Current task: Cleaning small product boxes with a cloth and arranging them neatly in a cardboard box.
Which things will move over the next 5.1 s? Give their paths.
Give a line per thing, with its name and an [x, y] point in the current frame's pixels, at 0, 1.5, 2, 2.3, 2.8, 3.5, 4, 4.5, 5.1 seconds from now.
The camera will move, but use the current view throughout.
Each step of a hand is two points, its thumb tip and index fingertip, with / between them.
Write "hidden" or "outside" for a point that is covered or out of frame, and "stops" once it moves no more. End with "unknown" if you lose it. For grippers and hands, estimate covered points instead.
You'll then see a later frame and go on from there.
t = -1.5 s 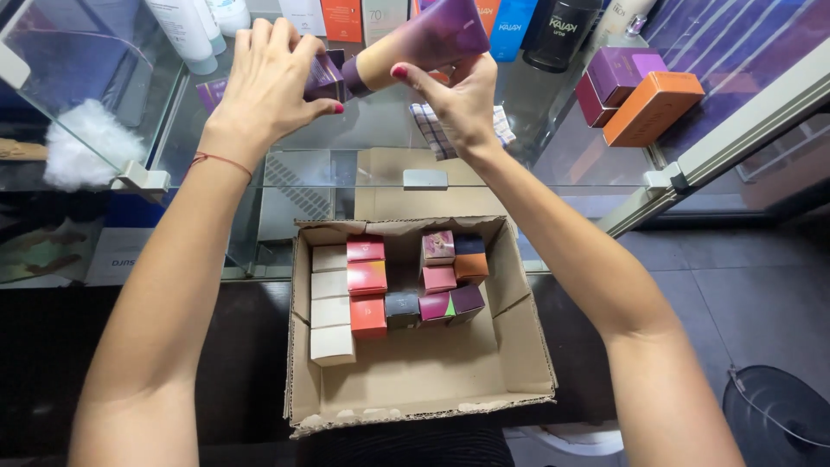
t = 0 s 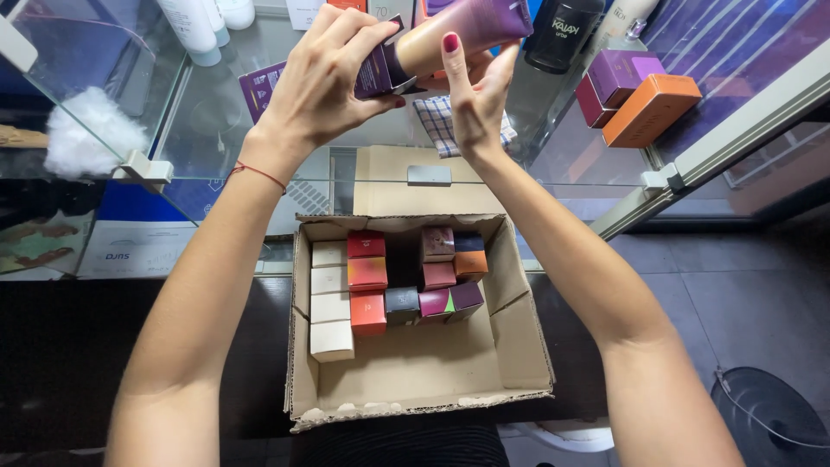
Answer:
tall dark purple product box: [324, 80] [318, 79] [318, 80] [325, 88] [329, 92] [315, 83] [319, 79] [317, 83] [315, 59]
left hand: [404, 102]/[392, 27] [391, 90]/[377, 56] [394, 88]/[371, 61] [407, 105]/[394, 65] [413, 112]/[401, 65] [400, 91]/[380, 53] [404, 90]/[380, 71] [403, 93]/[376, 66] [364, 80]/[321, 28]
right hand: [450, 41]/[481, 17] [396, 77]/[396, 71] [400, 85]/[387, 70] [400, 84]/[399, 94] [409, 81]/[405, 94] [411, 68]/[392, 76] [399, 82]/[415, 40] [392, 84]/[396, 59] [414, 118]/[427, 88]

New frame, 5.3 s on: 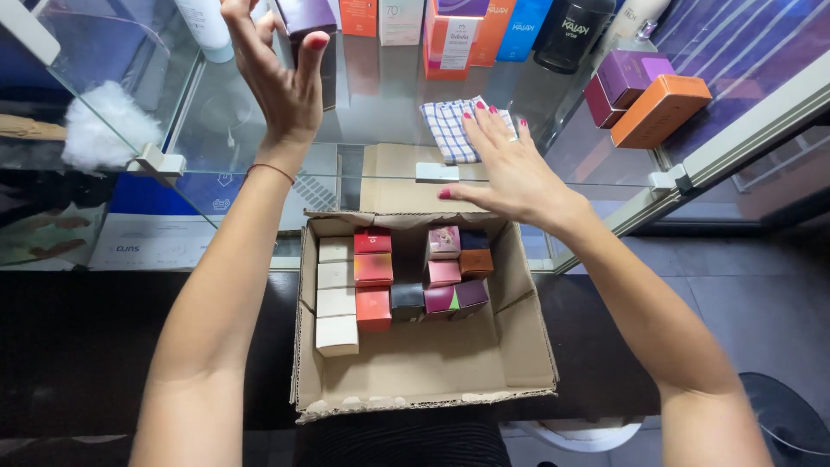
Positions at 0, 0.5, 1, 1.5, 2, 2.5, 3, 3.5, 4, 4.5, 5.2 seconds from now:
tall dark purple product box: [309, 32] [371, 51] [355, 63] [326, 63] [308, 48] [341, 70] [316, 58] [359, 72] [328, 64] [333, 22] [324, 23]
blue and white checkered cloth: [462, 128] [460, 42] [331, 44] [334, 58] [327, 113] [326, 15] [361, 88] [407, 26] [366, 126] [444, 96] [434, 94]
left hand: [320, 43]/outside [397, 91]/[349, 20] [393, 89]/[355, 24] [270, 19]/outside [250, 6]/[334, 32] [300, 25]/[345, 51] [280, 10]/outside [348, 46]/[363, 38] [320, 68]/[263, 17] outside outside/[290, 13]
right hand: [445, 191]/[464, 118] [468, 61]/[459, 54] [380, 70]/[351, 25] [365, 101]/[314, 70] [379, 142]/[341, 117] [347, 50]/outside [361, 91]/[335, 99] outside [367, 74]/[356, 86] [455, 68]/[441, 67] [447, 69]/[432, 71]

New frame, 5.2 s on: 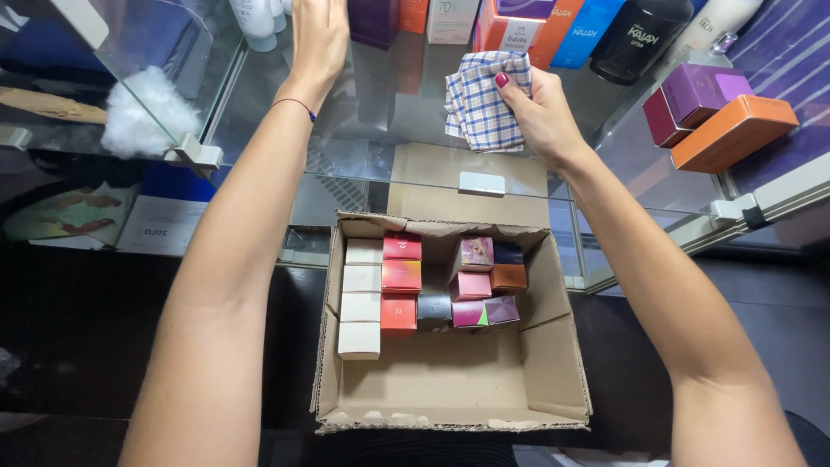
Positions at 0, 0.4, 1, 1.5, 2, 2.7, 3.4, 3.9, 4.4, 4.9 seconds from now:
tall dark purple product box: [371, 18] [355, 7] [333, 4] [330, 6] [338, 8] hidden hidden hidden hidden [337, 3]
blue and white checkered cloth: [488, 101] [487, 102] [487, 102] [488, 103] [488, 103] [507, 67] [505, 114] [507, 113] [511, 114] [537, 120]
red, pink and yellow perfume box: [402, 276] [402, 276] [402, 276] [402, 276] [402, 276] [402, 276] [407, 266] [418, 263] [454, 56] [433, 62]
left hand: outside/[337, 6] [370, 3]/outside [348, 2]/outside [347, 0]/outside [344, 18]/outside unknown
right hand: [498, 74]/[481, 75] [498, 75]/[481, 76] [497, 75]/[481, 77] [496, 76]/[481, 76] [497, 77]/[481, 78] [528, 77]/[510, 55] [485, 132]/[494, 111] [486, 132]/[496, 110] [500, 116]/[500, 82] [467, 77]/[479, 35]

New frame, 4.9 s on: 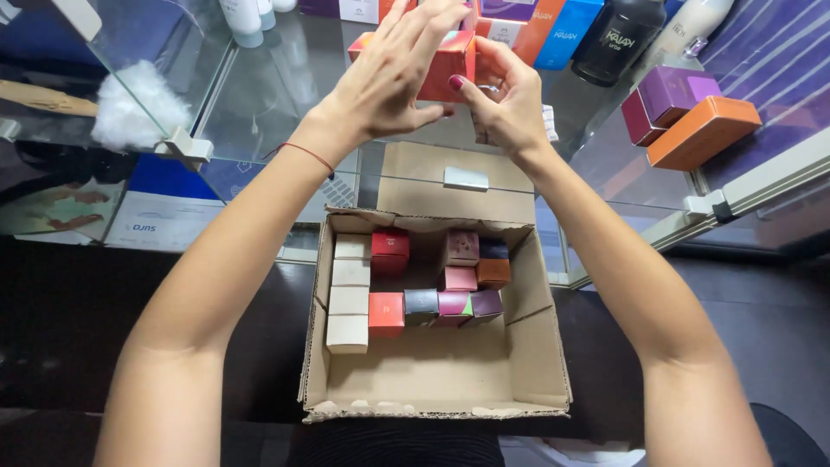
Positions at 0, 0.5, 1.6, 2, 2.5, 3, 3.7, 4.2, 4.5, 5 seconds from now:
blue and white checkered cloth: [519, 123] [519, 123] [519, 123] [519, 123] [519, 123] [519, 123] [519, 123] [519, 123] [508, 130] [437, 75]
red, pink and yellow perfume box: [415, 65] [405, 66] [407, 57] [410, 67] [408, 46] [402, 22] [333, 72] [319, 76] stops
perfume bottle with orange cap: hidden hidden hidden hidden hidden [465, 65] [471, 81] [466, 73] [451, 68] [448, 36]
left hand: [455, 113]/[465, 11] [451, 80]/[454, 39] [451, 67]/[442, 41] [459, 80]/[462, 40] [464, 77]/[483, 69] [435, 54]/[468, 56] [385, 98]/[389, 51] [469, 69]/[472, 94] [434, 47]/[460, 89] [362, 17]/[461, 50]
right hand: [450, 80]/[462, 39] [458, 78]/[449, 44] [468, 70]/[457, 61] [460, 79]/[459, 52] [454, 83]/[453, 59] [451, 90]/[446, 67] [520, 51]/[501, 48] [492, 105]/[509, 54] [514, 148]/[508, 135] [407, 150]/[396, 98]

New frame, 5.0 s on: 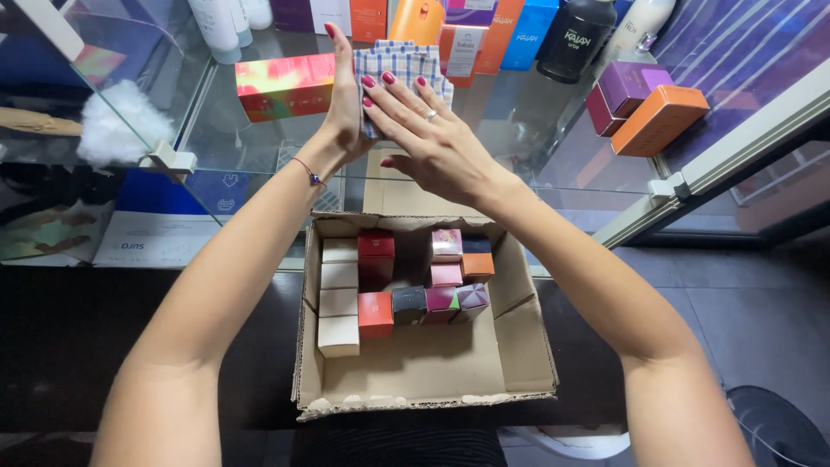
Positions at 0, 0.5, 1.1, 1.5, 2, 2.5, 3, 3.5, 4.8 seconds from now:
blue and white checkered cloth: [402, 80] [425, 35] [410, 74] [398, 38] [398, 62] [408, 29] [407, 110] [470, 64] [481, 122]
perfume bottle with orange cap: [412, 45] [397, 84] [391, 43] [387, 49] [416, 49] [399, 65] [401, 50] [406, 56] [426, 79]
left hand: [331, 32]/[427, 58] [345, 42]/[418, 38] [369, 37]/[416, 46] [365, 44]/[412, 46] [389, 59]/[394, 57] [404, 65]/[414, 78] [406, 69]/[405, 41] [416, 77]/[402, 28] [428, 100]/[413, 40]
right hand: [383, 154]/[370, 105] [377, 101]/[395, 25] [367, 171]/[381, 87] [363, 142]/[392, 46] [354, 159]/[382, 68] [390, 75]/[427, 8] [427, 75]/[394, 81] [475, 72]/[466, 62] [418, 70]/[432, 47]

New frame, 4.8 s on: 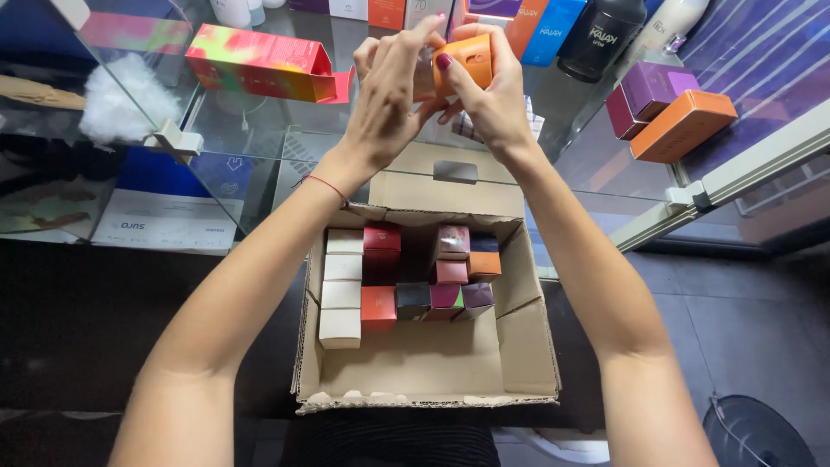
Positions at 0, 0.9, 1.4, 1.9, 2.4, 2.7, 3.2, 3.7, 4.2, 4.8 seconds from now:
blue and white checkered cloth: [508, 122] [508, 122] [508, 122] [508, 122] [508, 122] [508, 122] [499, 114] [534, 89] [465, 42] [428, 94]
red, pink and yellow perfume box: [262, 64] [374, 56] [345, 52] [362, 56] [362, 60] [366, 63] [361, 55] [442, 91] [451, 94] [421, 49]
perfume bottle with orange cap: [447, 70] [480, 30] [465, 48] hidden hidden hidden hidden hidden hidden hidden
left hand: [446, 92]/[437, 27] [398, 76]/[406, 35] [405, 63]/[387, 8] [419, 72]/[398, 14] [415, 69]/[400, 31] [423, 77]/[407, 31] [379, 52]/outside [465, 123]/[437, 74] [468, 113]/[450, 56] [360, 35]/[420, 51]
right hand: [441, 60]/[456, 36] [494, 46]/[538, 23] [488, 48]/[539, 24] [438, 65]/[436, 24] [415, 77]/[431, 42] [400, 95]/[408, 51] [446, 120]/[460, 91] [565, 121]/[530, 73] [481, 68]/[456, 27] [456, 134]/[402, 97]

